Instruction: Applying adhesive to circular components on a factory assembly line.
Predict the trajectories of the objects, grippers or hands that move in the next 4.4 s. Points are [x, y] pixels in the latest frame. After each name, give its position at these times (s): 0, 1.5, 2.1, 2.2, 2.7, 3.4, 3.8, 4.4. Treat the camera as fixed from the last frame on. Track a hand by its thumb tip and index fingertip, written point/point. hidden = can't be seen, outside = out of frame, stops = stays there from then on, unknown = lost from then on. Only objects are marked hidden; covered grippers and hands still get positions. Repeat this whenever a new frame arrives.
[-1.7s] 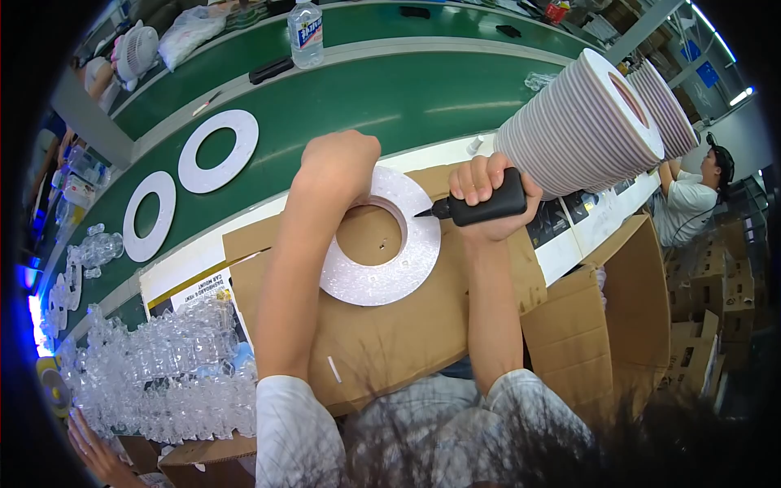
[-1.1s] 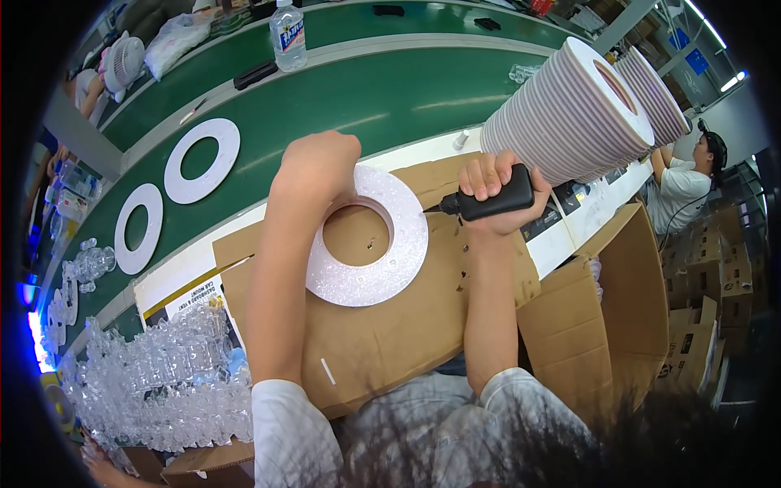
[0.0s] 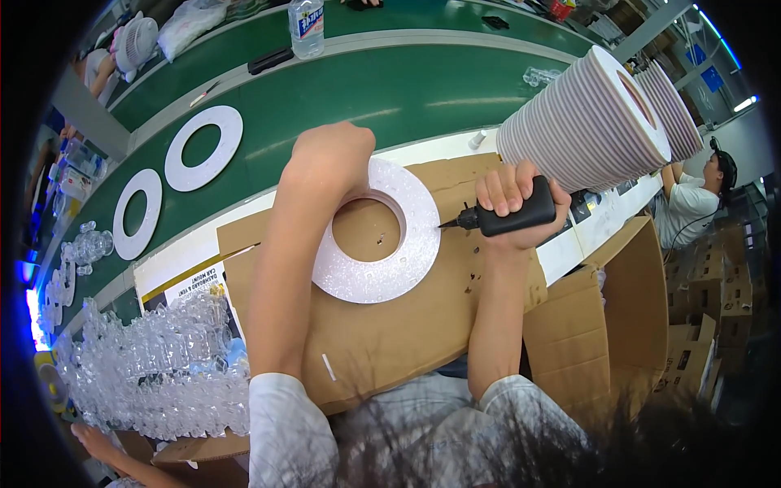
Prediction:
black glue bottle: [512, 209] [490, 201] [496, 202] [501, 200] [506, 196] [504, 175] [459, 144] [459, 152]
left hand: [338, 182]/[344, 171] [362, 197]/[359, 171] [360, 204]/[359, 173] [360, 204]/[358, 172] [362, 204]/[360, 173] [470, 185]/[451, 137] [445, 155]/[446, 129] [457, 160]/[457, 130]
right hand: [557, 184]/[530, 197] [544, 180]/[511, 189] [545, 179]/[512, 188] [554, 181]/[522, 187] [557, 180]/[523, 182] [561, 161]/[506, 160] [452, 162]/[443, 132] [433, 164]/[439, 154]

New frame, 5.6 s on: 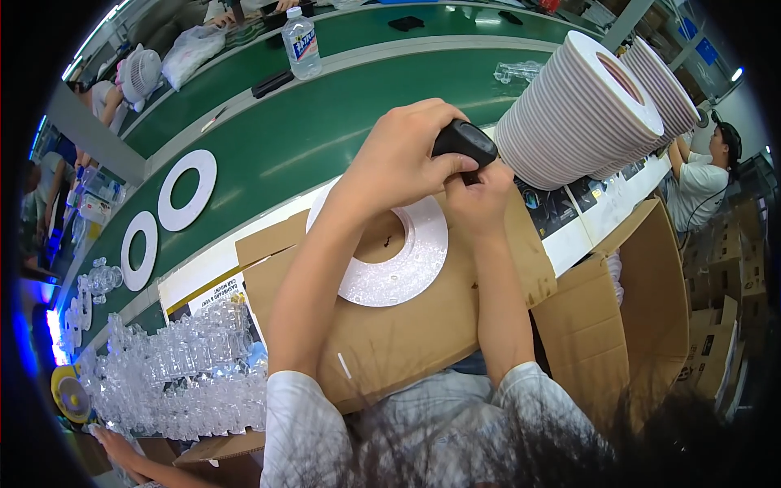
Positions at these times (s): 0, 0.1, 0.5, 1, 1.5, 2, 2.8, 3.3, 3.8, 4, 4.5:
black glue bottle: [465, 146] [464, 146] [459, 146] [491, 145] [496, 151] [470, 168] [444, 177] [447, 169] [445, 164] [432, 174] [431, 176]
flat white ring: [379, 238] [379, 238] [379, 238] [381, 235] [349, 188] [241, 157] [259, 158] stops
left hand: [465, 164]/[461, 132] [464, 164]/[460, 133] [456, 159]/[452, 131] [361, 216]/[348, 191] [309, 159]/[306, 133] [233, 142]/[236, 125] [472, 167]/[444, 165] [451, 153]/[435, 163] [467, 155]/[434, 149] [445, 180]/[409, 166] [449, 186]/[415, 187]
right hand: [443, 163]/[450, 150] [442, 162]/[449, 152] [442, 164]/[445, 149] [477, 140]/[477, 142] [491, 140]/[476, 153] [470, 165]/[451, 145] [407, 203]/[419, 181] [406, 205]/[428, 149] [413, 201]/[421, 174] [414, 199]/[417, 187] [416, 200]/[414, 190]

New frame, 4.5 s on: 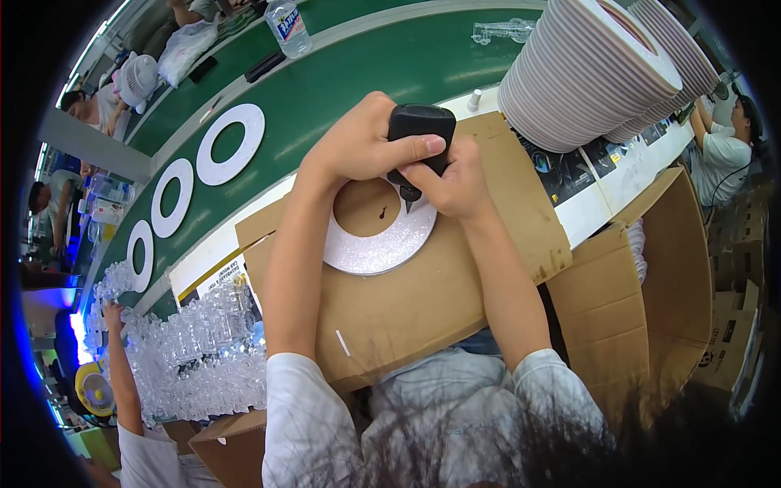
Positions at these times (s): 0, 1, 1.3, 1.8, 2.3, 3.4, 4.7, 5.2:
black glue bottle: [420, 140] [430, 150] [428, 153] [420, 151] [427, 147] [387, 132] [353, 169] [334, 181]
left hand: [438, 150]/[404, 153] [436, 164]/[405, 158] [439, 166]/[399, 163] [431, 159]/[392, 160] [447, 158]/[418, 151] [435, 123]/[385, 108] [349, 121]/[328, 141] [337, 131]/[313, 150]
right hand: [407, 168]/[405, 157] [421, 183]/[419, 161] [416, 180]/[417, 165] [409, 182]/[408, 165] [418, 175]/[422, 161] [352, 186]/[359, 150] [328, 192]/[337, 187] [311, 200]/[322, 203]

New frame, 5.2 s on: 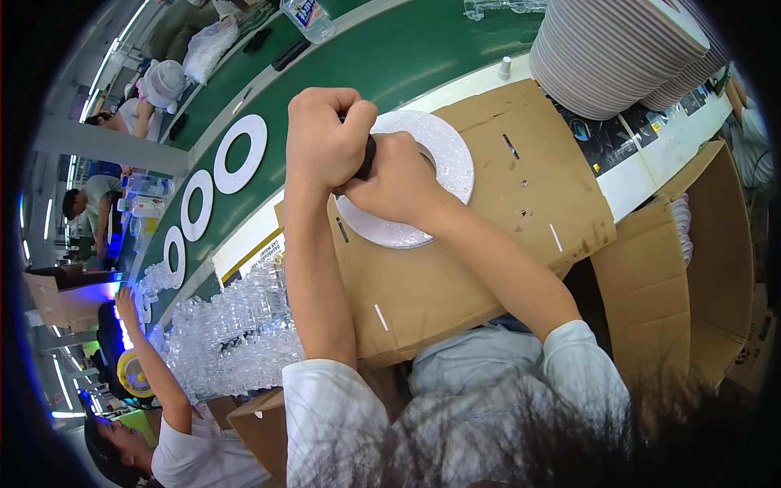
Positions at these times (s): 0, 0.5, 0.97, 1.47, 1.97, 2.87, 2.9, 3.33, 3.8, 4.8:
black glue bottle: [365, 156] [361, 160] [367, 170] [371, 176] [371, 176] [384, 158] [385, 158] [383, 156] [396, 132] [402, 155]
left hand: [362, 107]/[340, 128] [357, 115]/[340, 132] [383, 129]/[358, 141] [376, 136]/[360, 142] [376, 139]/[358, 145] [396, 122]/[374, 133] [396, 122]/[374, 133] [393, 122]/[374, 134] [413, 114]/[393, 126] [415, 115]/[400, 129]
right hand: [343, 176]/[355, 179] [342, 178]/[355, 182] [349, 194]/[360, 189] [354, 194]/[369, 193] [356, 194]/[367, 190] [372, 184]/[380, 178] [372, 184]/[380, 177] [373, 184]/[382, 176] [384, 182]/[396, 172] [393, 187]/[402, 169]

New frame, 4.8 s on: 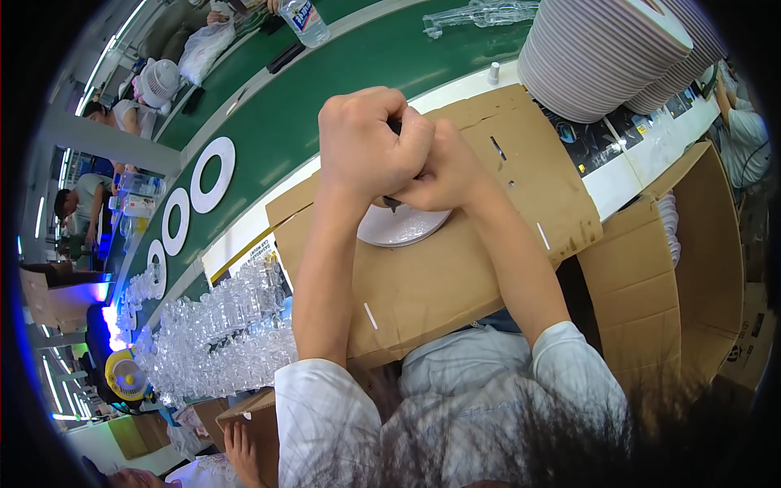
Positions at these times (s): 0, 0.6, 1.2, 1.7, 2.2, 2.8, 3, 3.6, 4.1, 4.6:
black glue bottle: [394, 152] [408, 136] [409, 139] [405, 184] [406, 183] [423, 176] [423, 177] [418, 157] [403, 191] [463, 99]
left hand: [408, 114]/[393, 127] [425, 110]/[401, 129] [421, 120]/[403, 133] [419, 125]/[399, 144] [419, 125]/[401, 142] [446, 124]/[421, 144] [443, 123]/[421, 143] [432, 123]/[408, 140] [423, 123]/[401, 141] [354, 145]/[322, 140]
right hand: [384, 185]/[394, 168] [405, 187]/[410, 166] [395, 193]/[400, 171] [394, 198]/[395, 172] [395, 199]/[394, 170] [413, 195]/[418, 171] [412, 194]/[419, 171] [403, 197]/[406, 167] [394, 200]/[389, 167] [444, 98]/[450, 82]

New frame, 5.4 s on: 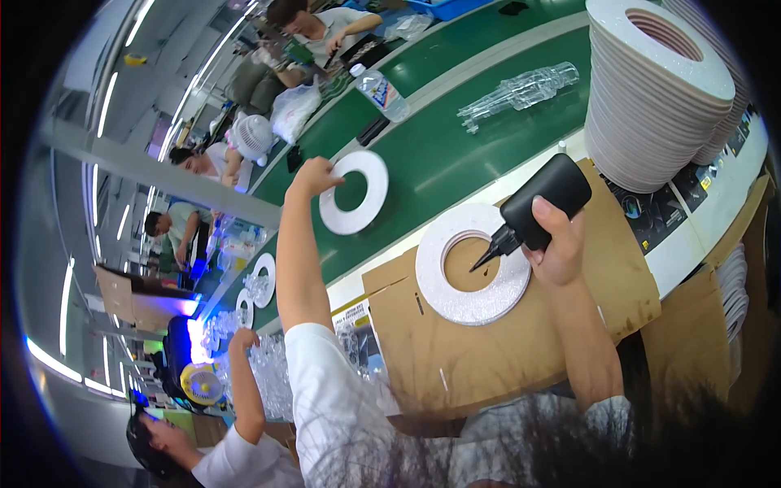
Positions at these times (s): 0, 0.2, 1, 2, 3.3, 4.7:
black glue bottle: [542, 205] [538, 214] [531, 194] [447, 231] [414, 230] [422, 231]
flat white ring: [354, 193] [341, 210] [333, 214] stops
left hand: [343, 185]/[330, 179] [335, 198]/[329, 185] [343, 124]/[335, 137] [454, 208]/[444, 213] [373, 173]/[401, 174] [394, 172]/[431, 191]
right hand: [538, 196]/[532, 194] [537, 209]/[532, 204] [512, 195]/[517, 183] [436, 258]/[441, 252] [400, 188]/[391, 214] [413, 176]/[397, 187]

